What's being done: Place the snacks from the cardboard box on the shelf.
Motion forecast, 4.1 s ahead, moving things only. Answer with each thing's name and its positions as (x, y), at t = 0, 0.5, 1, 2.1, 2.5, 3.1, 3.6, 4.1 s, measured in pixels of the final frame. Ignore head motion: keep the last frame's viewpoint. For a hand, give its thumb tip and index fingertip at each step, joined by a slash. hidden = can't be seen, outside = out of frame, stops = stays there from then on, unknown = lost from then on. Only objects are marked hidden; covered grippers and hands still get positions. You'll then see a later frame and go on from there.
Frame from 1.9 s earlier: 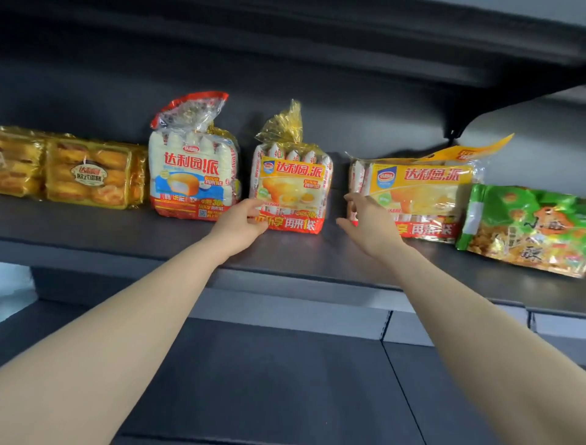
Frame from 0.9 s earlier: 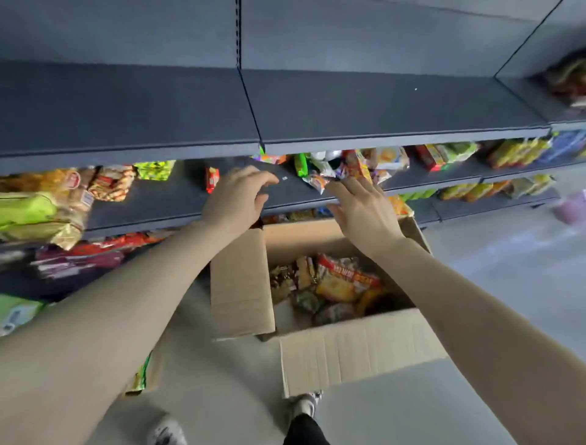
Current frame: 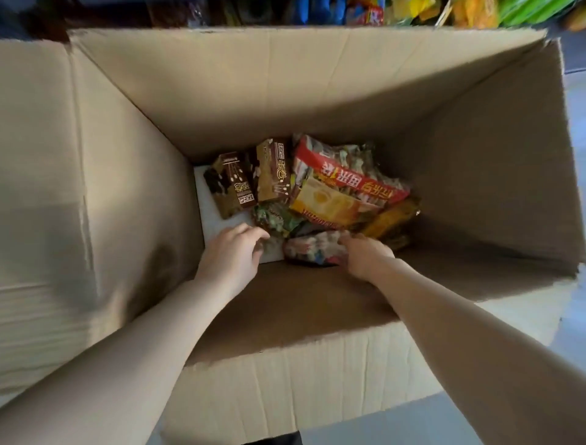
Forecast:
blue Daliyuan pie bag with red-edged top: (317, 248) (309, 248) (298, 231) (228, 201) (232, 206) (230, 194) (150, 209) hidden
pink strawberry pie bag with gold top: (353, 158) (353, 158) (353, 158) (353, 158) (339, 165) (357, 154) (482, 214) hidden
left hand: (260, 247)/(268, 232) (266, 234)/(269, 220) (283, 244)/(279, 202) (234, 195)/(199, 187) (239, 200)/(210, 193) (237, 192)/(193, 183) (169, 196)/(71, 169) unknown
right hand: (343, 260)/(341, 237) (325, 253)/(309, 230) (299, 233)/(291, 203) (350, 187)/(355, 178) (330, 173)/(345, 184) (351, 162)/(381, 175) (443, 202)/(505, 155) unknown

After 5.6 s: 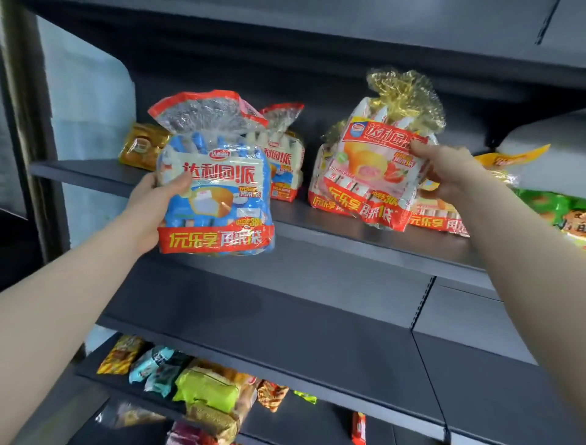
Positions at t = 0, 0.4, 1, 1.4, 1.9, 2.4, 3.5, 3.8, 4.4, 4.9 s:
blue Daliyuan pie bag with red-edged top: (216, 188) (236, 177) (271, 161) (263, 161) (259, 161) (259, 161) hidden hidden hidden hidden
pink strawberry pie bag with gold top: (377, 165) (345, 181) (345, 178) (345, 178) (345, 178) (345, 178) hidden hidden hidden hidden
left hand: (191, 173)/(182, 174) (217, 158)/(219, 164) (253, 142)/(239, 145) (244, 175)/(234, 153) (255, 189)/(253, 172) (337, 300)/(344, 279) outside outside outside outside
right hand: (406, 144)/(412, 149) (362, 166)/(373, 163) (293, 176)/(308, 147) (288, 176)/(293, 145) (323, 194)/(328, 171) (428, 325)/(430, 294) outside outside outside outside

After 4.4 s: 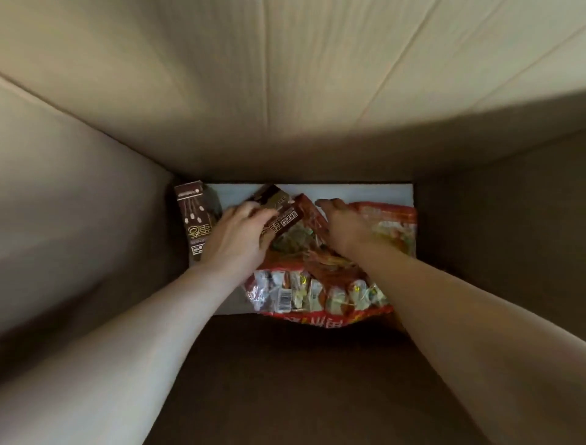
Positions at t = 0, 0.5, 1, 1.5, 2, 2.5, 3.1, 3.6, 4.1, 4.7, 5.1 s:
green-label pie bag with gold top: (302, 234) (309, 236) (306, 244) (322, 242) (276, 261) (273, 255) (277, 272) hidden hidden hidden hidden
yellow-label pie bag with gold top: (389, 228) (389, 228) (389, 228) (389, 228) (389, 228) (386, 227) (407, 203) outside hidden hidden hidden
brown Lotte snack box: (277, 213) (280, 210) (266, 203) (235, 208) (235, 208) (235, 208) (235, 208) (235, 208) (235, 208) (235, 208) hidden
left hand: (272, 230)/(278, 208) (281, 227)/(291, 193) (261, 249)/(259, 214) (306, 231)/(252, 230) (275, 260)/(238, 238) (265, 260)/(237, 232) (281, 268)/(231, 230) unknown
right hand: (324, 227)/(319, 201) (306, 231)/(296, 200) (338, 261)/(334, 228) (365, 264)/(361, 263) (379, 243)/(363, 207) (348, 247)/(345, 234) (437, 213)/(431, 178) unknown

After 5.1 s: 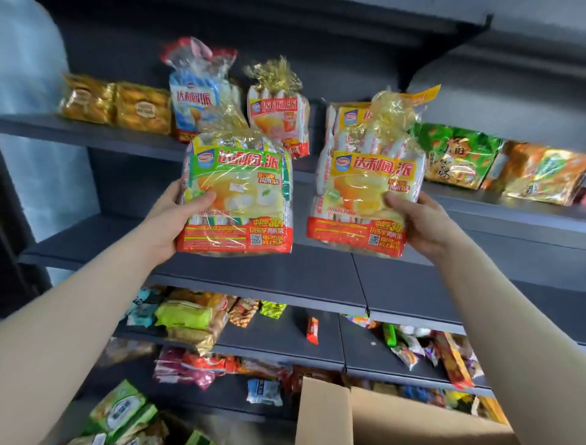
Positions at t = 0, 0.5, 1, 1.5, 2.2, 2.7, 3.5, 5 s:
green-label pie bag with gold top: (238, 191) (186, 138) (184, 126) (186, 126) (198, 101) (211, 120) (200, 125) (200, 125)
yellow-label pie bag with gold top: (366, 188) (307, 104) (278, 121) (275, 123) stops
wide yellow Daliyuan pie pack: (353, 119) (353, 119) (353, 119) (353, 119) (353, 119) (353, 119) (353, 119) (367, 136)
left hand: (219, 196)/(208, 181) (179, 127)/(160, 121) (172, 114)/(162, 108) (167, 114)/(159, 109) (164, 89)/(152, 81) (190, 125)/(157, 94) (269, 139)/(277, 127) (340, 143)/(326, 134)
right hand: (384, 199)/(385, 192) (312, 109)/(323, 108) (285, 126)/(296, 123) (278, 123)/(302, 113) (256, 117)/(267, 101) (258, 131)/(264, 116) (321, 153)/(325, 137) (402, 155)/(403, 139)

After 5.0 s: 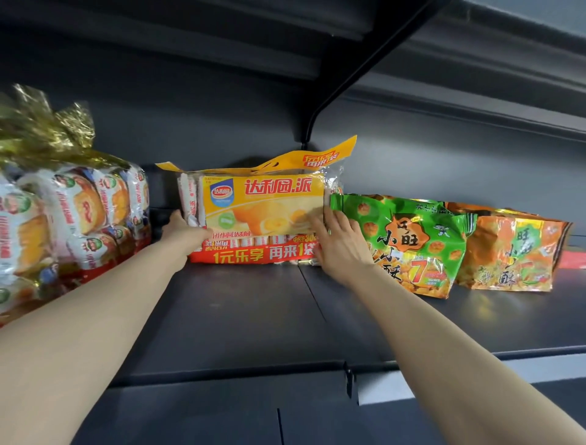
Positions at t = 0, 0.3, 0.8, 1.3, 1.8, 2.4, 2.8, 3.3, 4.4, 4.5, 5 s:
wide yellow Daliyuan pie pack: (258, 216) (258, 215) (241, 215) stops
left hand: (213, 232)/(190, 217) (207, 223)/(187, 222) (182, 234)/(151, 212) (207, 265)/(193, 227) outside outside outside outside outside outside outside
right hand: (317, 246)/(314, 218) (309, 240)/(304, 210) (309, 245)/(290, 212) (301, 274)/(283, 235) outside outside outside outside outside outside outside

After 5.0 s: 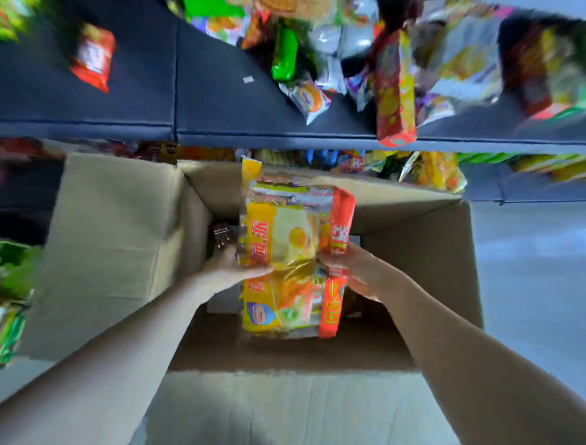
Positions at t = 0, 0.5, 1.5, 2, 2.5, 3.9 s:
wide yellow Daliyuan pie pack: (293, 260) (202, 259) hidden hidden hidden hidden
left hand: (276, 273)/(262, 258) (191, 263)/(177, 172) unknown
right hand: (313, 264)/(313, 252) (342, 164)/(401, 115) unknown

